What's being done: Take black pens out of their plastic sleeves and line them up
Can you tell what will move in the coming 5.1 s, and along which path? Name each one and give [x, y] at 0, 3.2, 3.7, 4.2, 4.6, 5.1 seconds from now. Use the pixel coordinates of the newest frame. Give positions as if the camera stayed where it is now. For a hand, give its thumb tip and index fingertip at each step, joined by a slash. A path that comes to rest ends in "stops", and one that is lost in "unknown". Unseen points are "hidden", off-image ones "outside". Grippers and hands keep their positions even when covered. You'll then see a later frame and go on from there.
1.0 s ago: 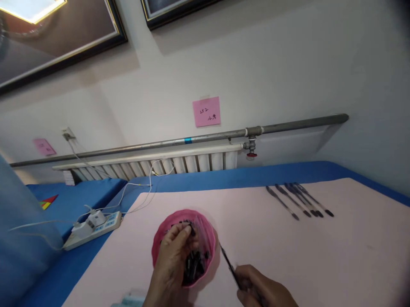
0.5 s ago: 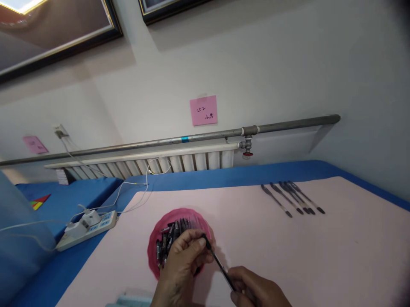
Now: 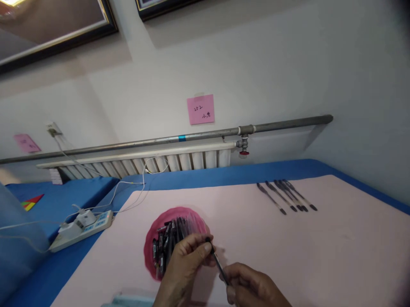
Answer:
black gel pen: [220, 267] hidden hidden [251, 247] [255, 253] [255, 254]
left hand: [212, 243]/[211, 237] [182, 264]/[193, 252] [193, 270]/[198, 261] [208, 249]/[208, 260] [238, 273]/[231, 271] [236, 265]/[229, 269]

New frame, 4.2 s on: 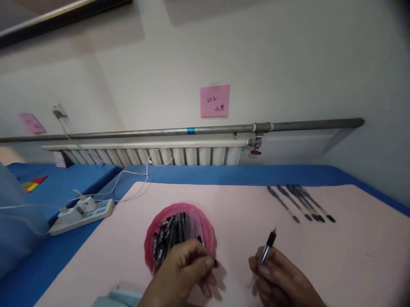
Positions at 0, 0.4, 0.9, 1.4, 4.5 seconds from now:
black gel pen: [264, 257] [271, 267] [270, 266] [269, 264] [251, 262]
left hand: [215, 255]/[214, 266] [251, 288]/[241, 282] [248, 277]/[237, 278] [234, 254]/[238, 270] [164, 231]/[164, 231]
right hand: [256, 261]/[257, 257] [267, 264]/[266, 263] [261, 263]/[261, 266] [261, 259]/[266, 264] [245, 259]/[241, 260]

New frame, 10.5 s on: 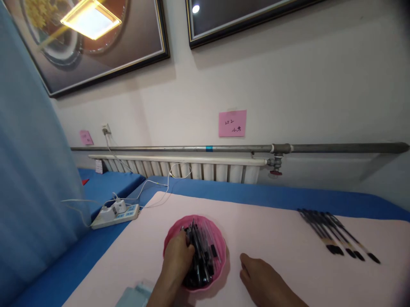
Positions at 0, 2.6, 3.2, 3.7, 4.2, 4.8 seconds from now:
black gel pen: hidden [205, 248] [205, 248] [213, 242] [242, 249] [247, 246]
left hand: [186, 246]/[189, 245] [195, 226]/[190, 225] [194, 224]/[189, 225] [188, 222]/[193, 221] [166, 222]/[168, 220] [168, 230]/[173, 228]

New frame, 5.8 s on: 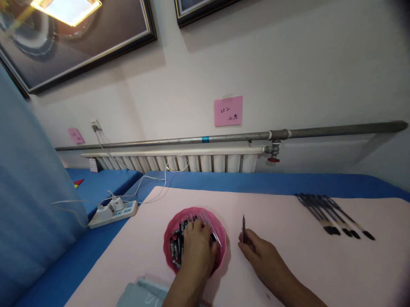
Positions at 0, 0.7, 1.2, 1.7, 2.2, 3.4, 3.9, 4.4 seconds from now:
black gel pen: [244, 235] [235, 241] [223, 243] [223, 243] [224, 245] [224, 252] [225, 249] [251, 232]
left hand: [214, 242]/[214, 232] [201, 223]/[197, 221] [201, 222]/[196, 219] [198, 220]/[195, 218] [202, 222]/[197, 220] [213, 228]/[211, 228] [224, 234]/[224, 243] [160, 213]/[159, 211]
right hand: [241, 241]/[242, 246] [236, 246]/[230, 246] [236, 253]/[222, 243] [235, 254]/[223, 246] [236, 256]/[223, 247] [225, 260]/[225, 269] [227, 262]/[226, 269] [248, 240]/[252, 246]

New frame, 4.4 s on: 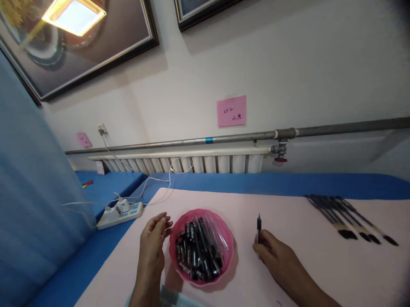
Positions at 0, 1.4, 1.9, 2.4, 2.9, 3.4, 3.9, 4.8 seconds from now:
left hand: [165, 216]/[165, 214] [232, 255]/[216, 229] [231, 254]/[219, 231] [229, 258]/[225, 242] [191, 239]/[196, 235] [190, 245]/[195, 245] [185, 231]/[191, 228] [189, 225]/[193, 226]

